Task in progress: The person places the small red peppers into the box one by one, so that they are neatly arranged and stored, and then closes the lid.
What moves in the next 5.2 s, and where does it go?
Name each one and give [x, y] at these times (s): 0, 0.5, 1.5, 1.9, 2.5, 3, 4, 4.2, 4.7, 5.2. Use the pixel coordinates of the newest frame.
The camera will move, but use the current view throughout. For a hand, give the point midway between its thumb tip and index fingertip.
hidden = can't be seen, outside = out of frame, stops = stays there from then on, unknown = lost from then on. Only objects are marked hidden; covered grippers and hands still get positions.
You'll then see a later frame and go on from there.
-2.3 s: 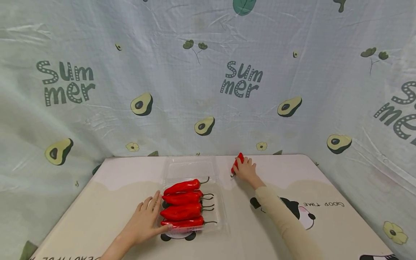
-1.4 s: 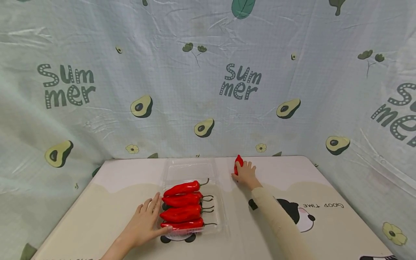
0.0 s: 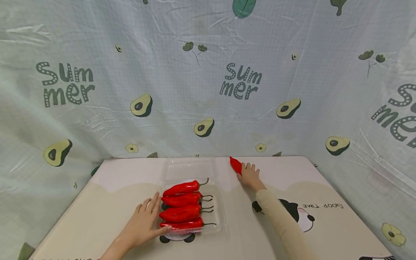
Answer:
red chili pepper: [237, 165] [236, 167] [234, 172] [232, 175] [224, 182] [216, 191] [193, 206] [188, 205] [181, 202] [179, 202]
right hand: [237, 169] [239, 170] [236, 174] [234, 179] [227, 186] [219, 194] [195, 206] [191, 206] [185, 204] [184, 203]

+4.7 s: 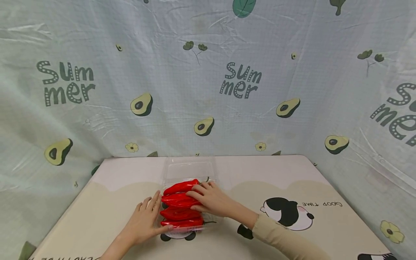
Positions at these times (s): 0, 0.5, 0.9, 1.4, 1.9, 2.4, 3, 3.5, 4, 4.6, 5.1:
left hand: [165, 210] [165, 210] [164, 210] [165, 210] [165, 210] [165, 209] [164, 210] [164, 207] [160, 196] [153, 176] [149, 168]
right hand: [186, 202] [184, 201] [184, 201] [184, 201] [184, 200] [188, 198] [200, 189] [213, 179] [218, 174] [219, 169] [219, 166]

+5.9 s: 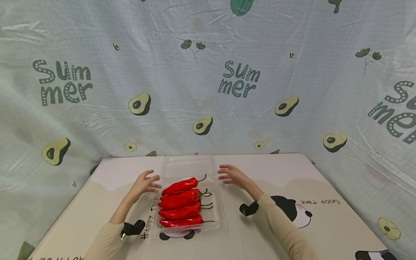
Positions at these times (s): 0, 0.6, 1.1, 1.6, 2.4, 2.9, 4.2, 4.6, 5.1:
clear plastic box's hinged lid: [188, 168] [188, 168] [188, 168] [188, 168] [188, 167] [188, 165] [188, 155] stops
left hand: [153, 173] [154, 175] [158, 179] [158, 180] [157, 180] [157, 179] [157, 174] [155, 171] [154, 169]

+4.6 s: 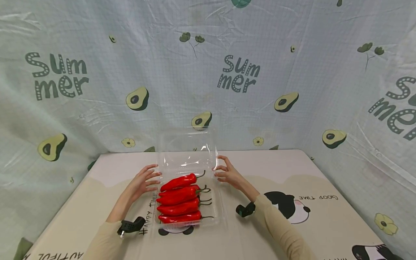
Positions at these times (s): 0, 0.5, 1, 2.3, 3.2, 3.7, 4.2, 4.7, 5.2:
clear plastic box's hinged lid: [187, 150] [186, 150] [187, 151] [186, 158] [185, 166] [186, 181] [187, 189] [187, 191] [186, 195]
left hand: [153, 167] [152, 166] [150, 167] [152, 167] [151, 171] [150, 179] [149, 192] [149, 198] [147, 207]
right hand: [213, 165] [215, 161] [217, 160] [217, 163] [216, 167] [219, 175] [221, 185] [221, 189] [221, 196]

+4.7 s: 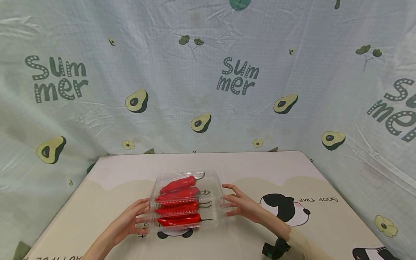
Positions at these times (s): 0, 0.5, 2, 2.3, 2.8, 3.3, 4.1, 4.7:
left hand: [148, 200] [146, 209] [152, 226] stops
right hand: [220, 191] [221, 198] [220, 215] [220, 219] [220, 221] stops

